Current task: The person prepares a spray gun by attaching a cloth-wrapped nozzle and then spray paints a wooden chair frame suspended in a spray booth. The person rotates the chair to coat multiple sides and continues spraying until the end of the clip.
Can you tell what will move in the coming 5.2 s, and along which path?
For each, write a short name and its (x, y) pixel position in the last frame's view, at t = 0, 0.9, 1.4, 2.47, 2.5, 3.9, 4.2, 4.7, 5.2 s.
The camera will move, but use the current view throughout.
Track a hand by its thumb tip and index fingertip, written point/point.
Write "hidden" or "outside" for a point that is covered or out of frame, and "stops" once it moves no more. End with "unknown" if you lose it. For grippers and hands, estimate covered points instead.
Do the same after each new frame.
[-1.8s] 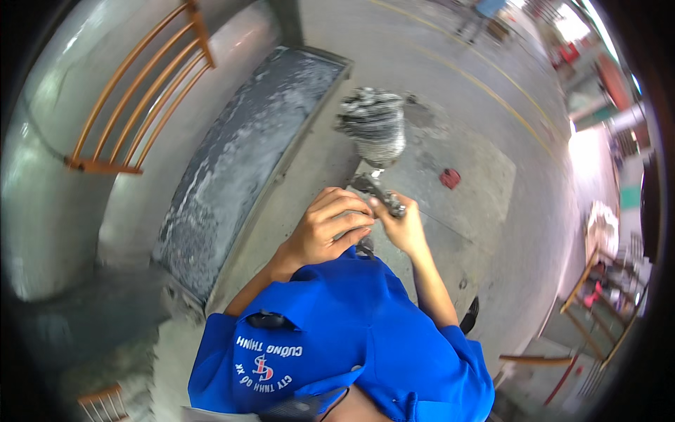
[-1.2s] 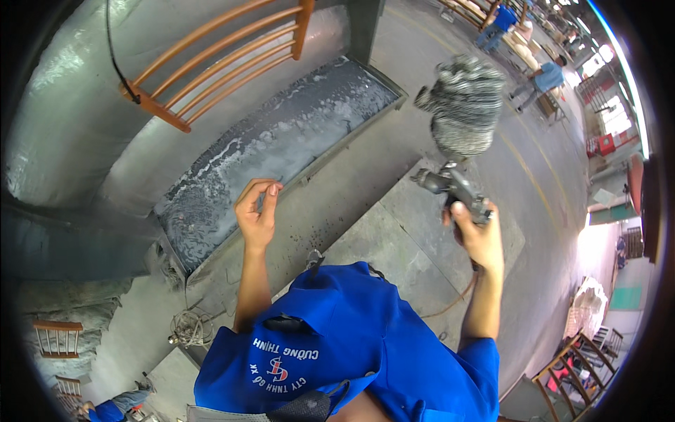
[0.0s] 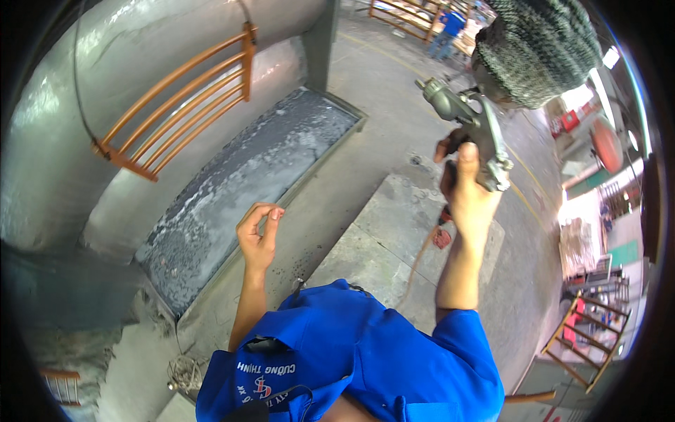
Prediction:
metal spray gun with paint cup: (480, 121) (422, 206) (417, 208) (419, 202) (418, 201) (423, 190) (423, 189) stops
grey striped knit glove: (536, 47) (449, 163) (440, 169) (441, 163) (441, 163) (442, 152) (442, 151) (440, 147) (439, 145)
left hand: (277, 209)/(282, 210) (413, 186)/(409, 184) (412, 191)/(405, 194) (412, 184)/(408, 184) (411, 185)/(407, 185) (417, 173)/(410, 176) (416, 172)/(409, 174) (411, 169)/(407, 170) (413, 167)/(408, 168)
right hand: (463, 140)/(451, 127) (411, 221)/(415, 217) (407, 222)/(410, 229) (410, 213)/(412, 219) (411, 214)/(412, 219) (415, 202)/(418, 211) (415, 200)/(419, 211) (414, 197)/(419, 208) (414, 195)/(416, 202)

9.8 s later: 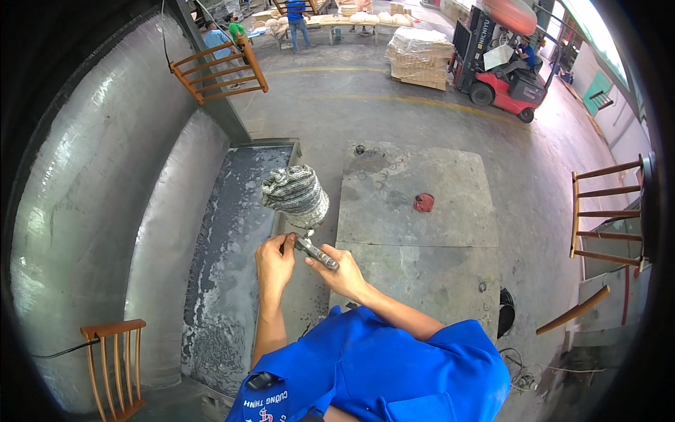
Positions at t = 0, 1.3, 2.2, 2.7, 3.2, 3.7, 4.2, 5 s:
metal spray gun with paint cup: (308, 244) (311, 235) (310, 230) (237, 250) (234, 279) (301, 334) (343, 365) (327, 390)
grey striped knit glove: (296, 194) (298, 185) (298, 177) (238, 183) (229, 207) (283, 269) (331, 308) (327, 413)
left hand: (292, 233)/(289, 239) (293, 227)/(293, 232) (290, 239)/(284, 231) (280, 283)/(273, 273) (290, 322)/(284, 311) (368, 368)/(356, 363) (404, 392)/(398, 384) (327, 406)/(305, 403)
right hand: (306, 261)/(322, 265) (311, 251)/(325, 256) (305, 250)/(303, 243) (261, 281)/(255, 260) (267, 303)/(258, 291) (328, 354)/(328, 344) (356, 384)/(351, 373) (332, 404)/(335, 395)

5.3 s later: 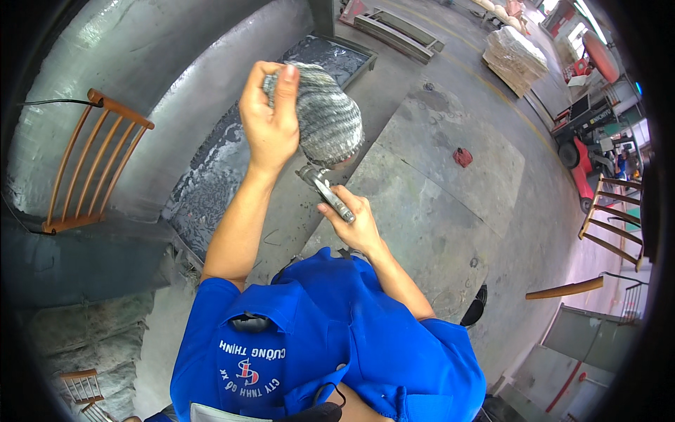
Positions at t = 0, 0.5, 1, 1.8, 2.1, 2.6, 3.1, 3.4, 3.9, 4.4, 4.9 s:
metal spray gun with paint cup: (322, 184) (318, 181) (331, 176) (377, 127) (374, 121) (372, 124) (369, 120) (370, 113) stops
grey striped knit glove: (322, 114) (241, 80) (282, 109) (329, 147) (339, 159) (342, 161) (346, 147) stops
left hand: (293, 67)/(293, 78) (200, 58)/(217, 50) (262, 92)/(279, 86) (315, 126)/(318, 131) (337, 137)/(337, 142) (325, 137)/(327, 137) (332, 144)/(339, 133) (320, 134)/(324, 127) (339, 163)/(338, 139) (329, 154)/(331, 144) (329, 146)/(333, 148)
right hand: (317, 207)/(326, 195) (310, 208)/(318, 194) (321, 201)/(331, 186) (343, 164)/(368, 134) (351, 159)/(371, 129) (357, 156)/(370, 133) (360, 148)/(371, 125) (360, 143)/(370, 121) (359, 140)/(369, 118) (357, 138)/(368, 123) (358, 132)/(368, 120)

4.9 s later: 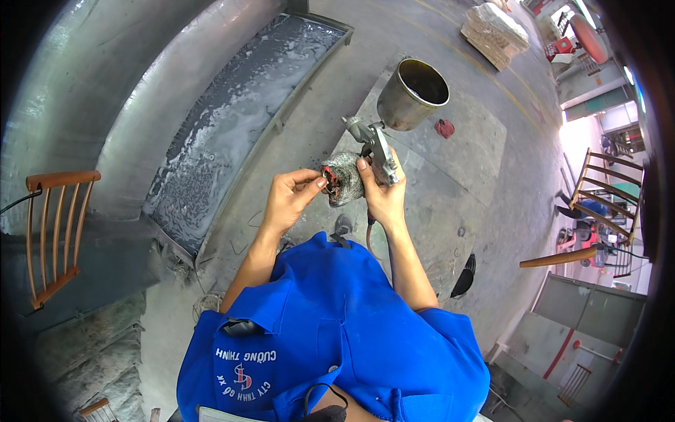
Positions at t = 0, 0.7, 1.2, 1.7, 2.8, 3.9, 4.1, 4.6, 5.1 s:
metal spray gun with paint cup: (377, 132) (382, 137) (384, 139) (405, 130) (346, 160) (329, 156) (347, 128) (378, 118) (376, 134)
grey striped knit glove: (344, 178) (337, 179) (344, 182) (349, 174) (326, 197) (325, 196) (332, 174) (351, 174) (315, 176)
round metal cup lid: (328, 179) (318, 182) (322, 186) (316, 179) (284, 94) (340, 86) (372, 60) (413, 56) (398, 73)
left hand: (323, 180)/(327, 179) (317, 178)/(320, 182) (320, 182)/(321, 188) (310, 185)/(309, 189) (264, 102)/(258, 96) (336, 124)/(347, 80) (287, 117)/(287, 95) (321, 190)/(328, 176) (285, 153)/(293, 144)
right hand: (359, 162)/(369, 143) (367, 164)/(379, 142) (374, 169)/(379, 151) (387, 160)/(395, 140) (346, 192)/(346, 163) (341, 191)/(336, 160) (355, 164)/(351, 135) (372, 157)/(371, 130) (372, 163)/(372, 144)

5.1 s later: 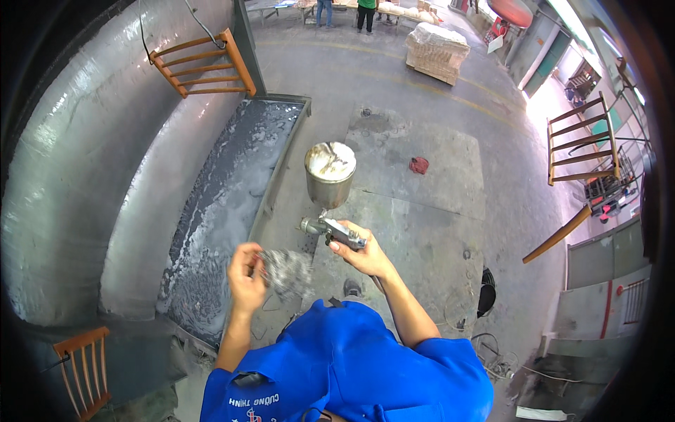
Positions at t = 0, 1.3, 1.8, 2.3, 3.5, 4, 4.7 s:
metal spray gun with paint cup: (327, 222) (312, 266) (328, 270) (322, 290) (333, 271) (335, 276) (338, 268)
grey striped knit glove: (287, 271) hidden (295, 244) (293, 219) (299, 213) (302, 240) (295, 217)
round metal cup lid: (330, 161) (299, 227) (329, 235) (316, 258) (323, 236) (329, 238) (335, 226)
left hand: (258, 259)/(262, 251) (294, 245)/(303, 236) (286, 239)/(289, 234) (286, 218)/(285, 210) (277, 203)/(282, 203) (300, 225)/(299, 224) (334, 217)/(333, 212)
right hand: (330, 248)/(328, 230) (290, 268)/(309, 209) (312, 262)/(332, 217) (310, 285)/(312, 243) (321, 258)/(326, 218) (321, 264)/(330, 220) (322, 248)/(333, 202)

